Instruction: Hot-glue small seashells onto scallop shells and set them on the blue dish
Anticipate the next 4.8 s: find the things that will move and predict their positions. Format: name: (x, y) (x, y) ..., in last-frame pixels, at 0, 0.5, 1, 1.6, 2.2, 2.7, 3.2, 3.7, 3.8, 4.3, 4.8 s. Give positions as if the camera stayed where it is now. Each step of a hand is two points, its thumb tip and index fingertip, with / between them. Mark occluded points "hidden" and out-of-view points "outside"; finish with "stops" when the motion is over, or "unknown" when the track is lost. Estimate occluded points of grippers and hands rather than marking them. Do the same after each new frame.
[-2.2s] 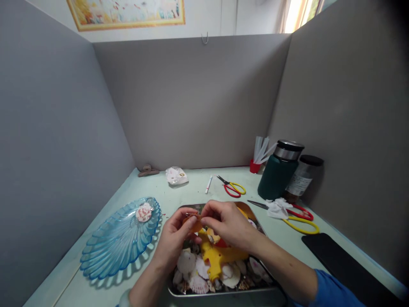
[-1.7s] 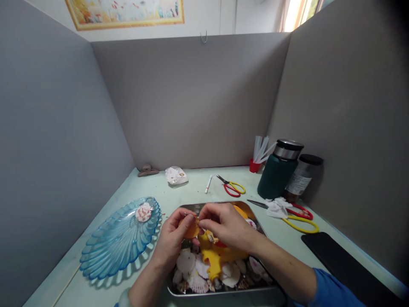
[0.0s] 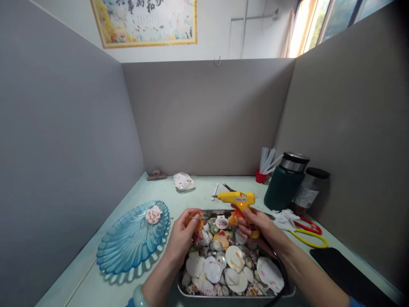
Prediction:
yellow hot glue gun: (240, 201) (240, 215) stops
orange scallop shell: (199, 223) (200, 225) (201, 227) (200, 225) (203, 229) (200, 225) (205, 231) (202, 226) stops
left hand: (202, 213)/(201, 213) (208, 217)/(202, 219) (209, 220)/(203, 221) (208, 219)/(203, 219) (211, 224)/(206, 224) (208, 219)/(204, 218) (214, 226)/(207, 227) (211, 220)/(203, 223) stops
right hand: (245, 207)/(237, 208) (237, 234)/(232, 229) (236, 233)/(233, 232) (235, 234)/(233, 233) (237, 236)/(233, 234) (237, 235)/(233, 234) (236, 236)/(233, 234) (235, 237)/(229, 225) (235, 237)/(228, 224) (235, 237)/(230, 225) (236, 237)/(231, 229)

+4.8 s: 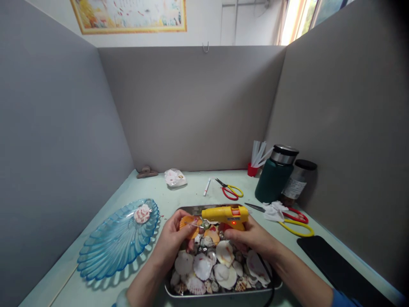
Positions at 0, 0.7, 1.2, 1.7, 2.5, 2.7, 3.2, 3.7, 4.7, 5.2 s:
yellow hot glue gun: (229, 214) (228, 215) (229, 214) (228, 215) (214, 207) (217, 207) stops
left hand: (198, 220)/(191, 223) (193, 215)/(189, 218) (196, 219)/(192, 222) (194, 216)/(189, 218) (198, 218)/(198, 216) (200, 219)/(200, 215) (201, 219)/(202, 218) (202, 220)/(201, 220) (200, 220)/(200, 220) (201, 221)/(203, 216)
right hand: (224, 234)/(220, 226) (224, 234)/(220, 224) (225, 233)/(221, 226) (224, 233)/(221, 225) (206, 220)/(205, 212) (207, 220)/(207, 214) (207, 216)/(208, 213) unknown

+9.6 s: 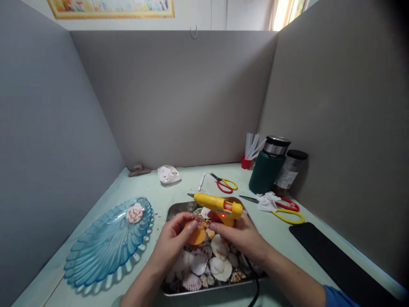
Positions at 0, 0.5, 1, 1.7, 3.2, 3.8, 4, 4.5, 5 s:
yellow hot glue gun: (221, 206) (220, 209) (219, 209) (220, 206) (218, 213) stops
orange scallop shell: (196, 235) (195, 236) (195, 236) (195, 234) (179, 219) stops
left hand: (199, 221)/(199, 220) (199, 224)/(202, 221) (199, 225)/(202, 223) (200, 224)/(202, 221) (183, 209)/(180, 210) stops
right hand: (210, 225)/(207, 215) (209, 228)/(205, 213) (209, 229)/(206, 218) (210, 226)/(208, 216) (209, 228)/(205, 219) (209, 227)/(205, 219) (209, 227)/(206, 221) (210, 227)/(210, 227) (210, 226)/(210, 226)

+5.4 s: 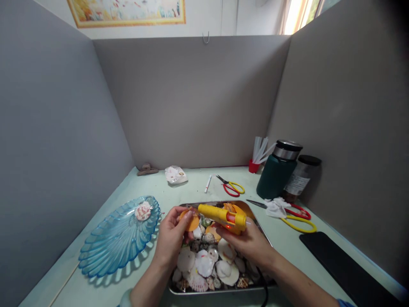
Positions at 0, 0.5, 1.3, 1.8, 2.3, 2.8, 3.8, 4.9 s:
yellow hot glue gun: (225, 217) (232, 207) (229, 211) (229, 211) (229, 211) (229, 212) (229, 213) (227, 215)
orange scallop shell: (189, 220) (200, 231) (205, 234) (206, 236) (206, 236) (205, 237) (202, 238) (202, 236)
left hand: (193, 211)/(190, 213) (203, 219)/(199, 219) (211, 224)/(212, 221) (208, 220)/(211, 222) (208, 220)/(210, 223) (209, 221)/(209, 226) (209, 222)/(207, 229) (212, 225)/(207, 229)
right hand: (218, 229)/(217, 229) (221, 221)/(219, 215) (219, 226)/(215, 214) (217, 228)/(214, 218) (218, 229)/(215, 220) (218, 229)/(215, 219) (217, 231)/(215, 220) (217, 231)/(216, 222)

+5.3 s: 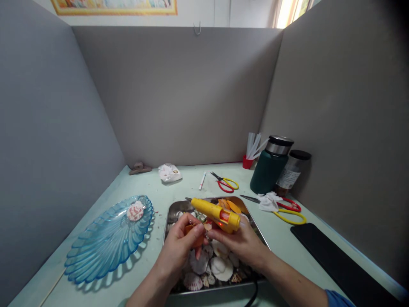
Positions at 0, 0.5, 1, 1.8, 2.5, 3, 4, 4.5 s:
orange scallop shell: (195, 235) (196, 235) (195, 236) (196, 234) (177, 219) (178, 220) (181, 221) (182, 221)
left hand: (206, 223)/(199, 229) (205, 223)/(201, 227) (201, 219)/(201, 226) (203, 221)/(203, 222) (181, 208)/(181, 205) (184, 208)/(180, 207) (187, 209)/(182, 210) (186, 209)/(182, 210)
right hand: (210, 234)/(208, 224) (209, 231)/(208, 221) (211, 228)/(207, 217) (211, 225)/(209, 217) (211, 230)/(209, 227) (214, 231)/(212, 230) unknown

